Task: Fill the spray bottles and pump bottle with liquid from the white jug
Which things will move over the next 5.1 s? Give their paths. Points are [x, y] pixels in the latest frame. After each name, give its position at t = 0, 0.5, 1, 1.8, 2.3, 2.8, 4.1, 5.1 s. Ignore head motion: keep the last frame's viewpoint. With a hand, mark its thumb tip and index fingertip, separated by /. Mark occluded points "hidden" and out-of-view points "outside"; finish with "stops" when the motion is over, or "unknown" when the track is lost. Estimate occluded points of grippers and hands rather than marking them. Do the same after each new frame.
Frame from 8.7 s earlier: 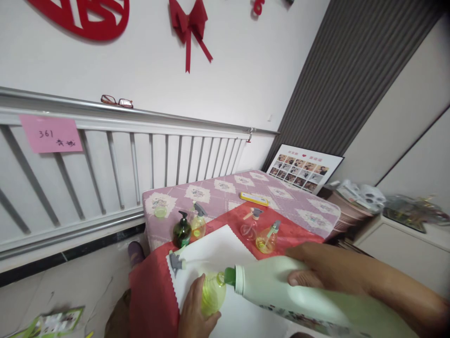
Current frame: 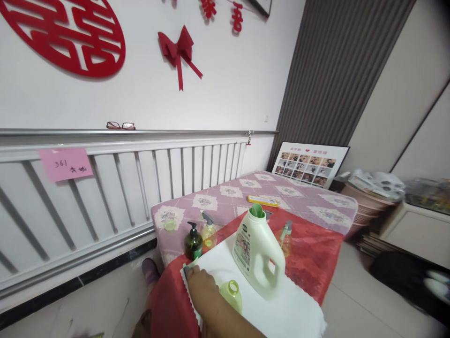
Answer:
grey trigger spray head: [188, 271] [174, 271] [284, 255] [246, 264] [241, 282] [237, 280] [244, 277] [244, 281]
right hand: [191, 284]/[191, 277] [179, 281]/[181, 271] [270, 271]/[266, 256] [246, 283]/[242, 281] [243, 298]/[236, 290] [242, 304]/[234, 295] [250, 298]/[239, 290] [248, 305]/[239, 293]

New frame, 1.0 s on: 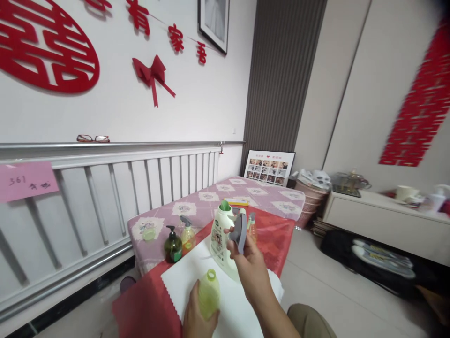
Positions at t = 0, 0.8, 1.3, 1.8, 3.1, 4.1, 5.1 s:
grey trigger spray head: [239, 230] [217, 248] [214, 265] [211, 264] [217, 261] [217, 263] [213, 267]
right hand: [228, 241]/[227, 233] [216, 260]/[213, 259] [216, 275]/[210, 271] [215, 280]/[209, 275] [222, 275]/[213, 271] [219, 279]/[212, 273] [211, 280]/[209, 269]

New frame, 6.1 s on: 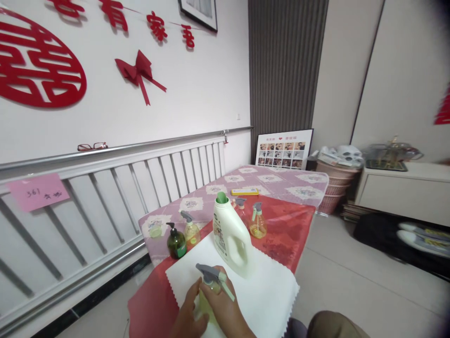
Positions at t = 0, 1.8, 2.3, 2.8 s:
ribbed yellow-green spray bottle: [206, 308] hidden [206, 296] [209, 297]
right hand: [203, 283]/[207, 276] [210, 285]/[205, 274] [204, 284]/[213, 278] [209, 288]/[204, 268]

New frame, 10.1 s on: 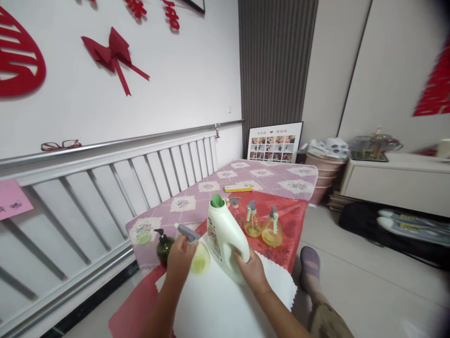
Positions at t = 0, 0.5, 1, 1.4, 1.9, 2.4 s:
pale yellow spray bottle with grey trigger: [196, 253] [217, 306] [215, 304] [207, 296] stops
left hand: [195, 241]/[192, 242] [218, 300]/[211, 284] [222, 315]/[206, 284] [211, 298]/[199, 278] stops
right hand: [236, 250]/[235, 248] [235, 254]/[239, 244] [227, 302]/[228, 283] [205, 290]/[207, 274] [203, 286]/[206, 280] [204, 286]/[203, 276]

